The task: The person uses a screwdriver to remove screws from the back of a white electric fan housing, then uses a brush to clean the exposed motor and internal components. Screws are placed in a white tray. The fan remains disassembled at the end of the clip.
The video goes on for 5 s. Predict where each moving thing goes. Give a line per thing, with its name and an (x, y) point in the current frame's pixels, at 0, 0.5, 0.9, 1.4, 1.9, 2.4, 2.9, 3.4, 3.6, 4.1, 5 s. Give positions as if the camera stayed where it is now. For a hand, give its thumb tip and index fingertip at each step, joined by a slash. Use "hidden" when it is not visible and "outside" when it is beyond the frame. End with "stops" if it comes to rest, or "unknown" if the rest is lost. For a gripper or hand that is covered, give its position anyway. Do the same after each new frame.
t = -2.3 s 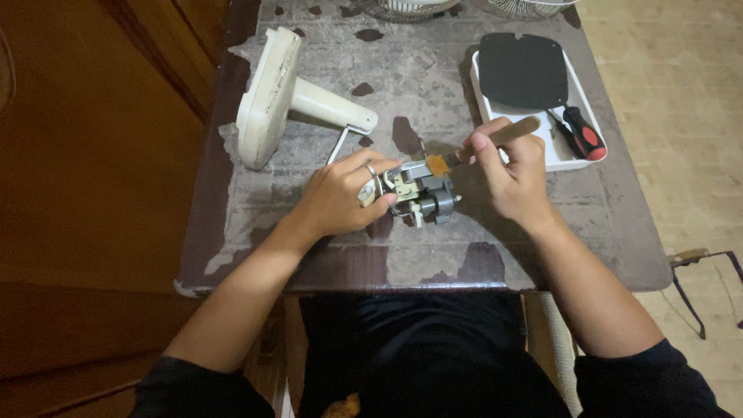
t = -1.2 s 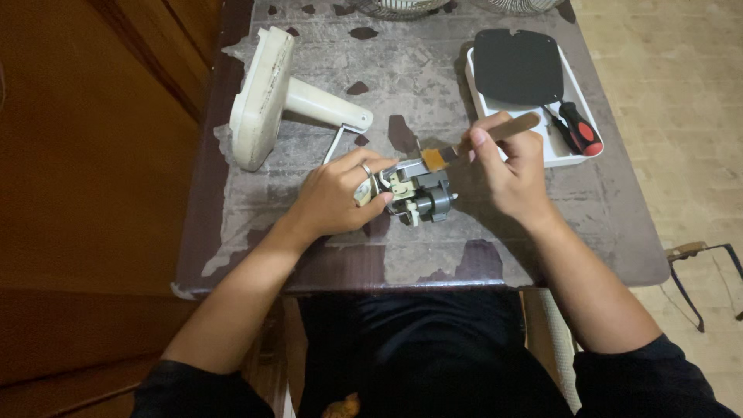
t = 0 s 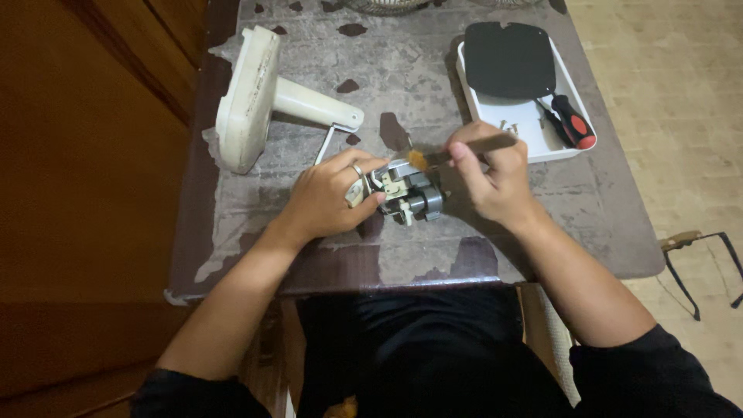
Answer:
wooden-handled brush with orange bristles: (462, 150) (473, 143) (469, 145) (472, 141) (463, 146) (459, 148) (470, 143) (450, 149) (447, 155) (459, 151) (453, 161)
right hand: (455, 143)/(454, 153) (463, 133)/(458, 142) (458, 136)/(453, 146) (461, 131)/(458, 141) (457, 141)/(454, 149) (454, 144)/(449, 151) (462, 137)/(455, 149) (443, 149)/(434, 157) (439, 156)/(431, 161) (452, 151)/(448, 156) (446, 160)/(444, 161)

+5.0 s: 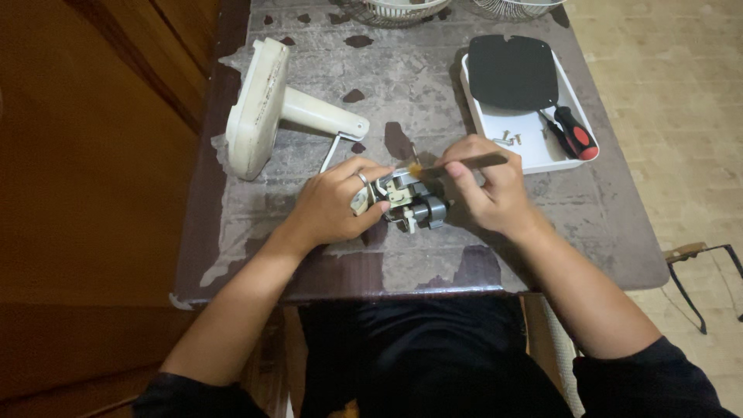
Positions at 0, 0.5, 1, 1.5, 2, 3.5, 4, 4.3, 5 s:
right hand: (451, 165)/(449, 165) (453, 162)/(449, 166) (452, 161)/(446, 164) (455, 155)/(449, 161) (457, 151)/(453, 159) (446, 164)/(440, 167) (461, 151)/(456, 158) (439, 169)/(432, 168) (446, 163)/(438, 164)

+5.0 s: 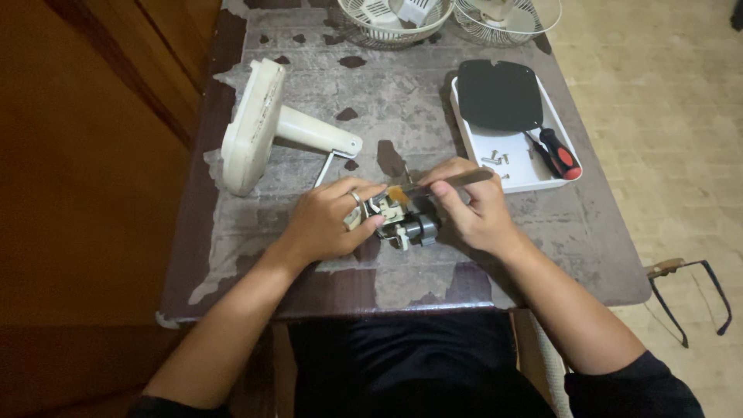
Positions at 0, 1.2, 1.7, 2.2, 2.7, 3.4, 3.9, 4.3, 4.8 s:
wooden-handled brush with orange bristles: (441, 183) (459, 176) (457, 174) (459, 176) (453, 179) (433, 189) (456, 179) (444, 182) (447, 179)
right hand: (437, 184)/(429, 185) (453, 169)/(448, 175) (451, 169)/(444, 176) (452, 170)/(448, 176) (448, 175)/(438, 179) (426, 191)/(419, 187) (449, 174)/(444, 178) (438, 180)/(430, 180) (439, 177)/(430, 180)

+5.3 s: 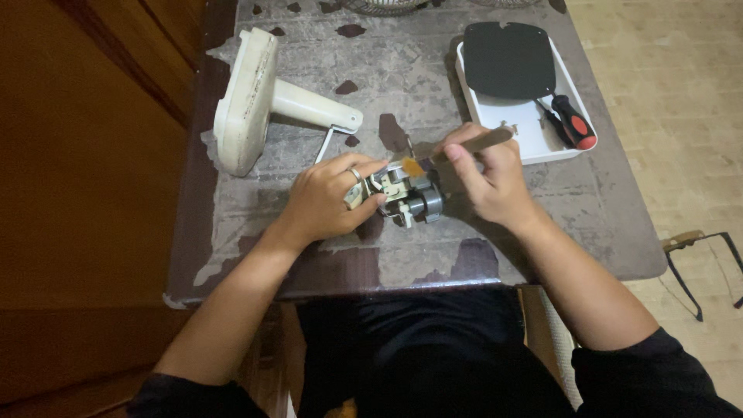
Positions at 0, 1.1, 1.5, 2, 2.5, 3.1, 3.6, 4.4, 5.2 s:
wooden-handled brush with orange bristles: (457, 151) (483, 132) (466, 145) (468, 145) (452, 154) (453, 153) (449, 155) (453, 154) (433, 167)
right hand: (450, 147)/(442, 152) (475, 121)/(473, 137) (458, 139)/(455, 148) (461, 139)/(456, 147) (443, 153)/(436, 156) (446, 150)/(436, 152) (441, 153)/(431, 158) (443, 152)/(437, 158) (425, 169)/(418, 167)

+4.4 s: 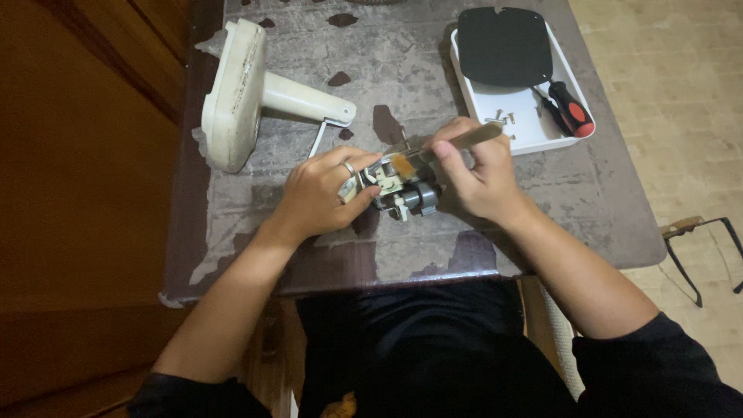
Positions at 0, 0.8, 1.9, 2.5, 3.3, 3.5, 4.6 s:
wooden-handled brush with orange bristles: (448, 146) (428, 160) (422, 172) (416, 172) (410, 180) stops
left hand: (377, 189)/(379, 159) (377, 192)/(379, 159) (372, 193)/(374, 160) (376, 190)/(378, 159) (375, 194)/(377, 159) (374, 194)/(376, 161) (362, 204)/(352, 170)
right hand: (437, 144)/(431, 151) (419, 162)/(413, 161) (410, 169)/(411, 169) (407, 173)/(406, 173) stops

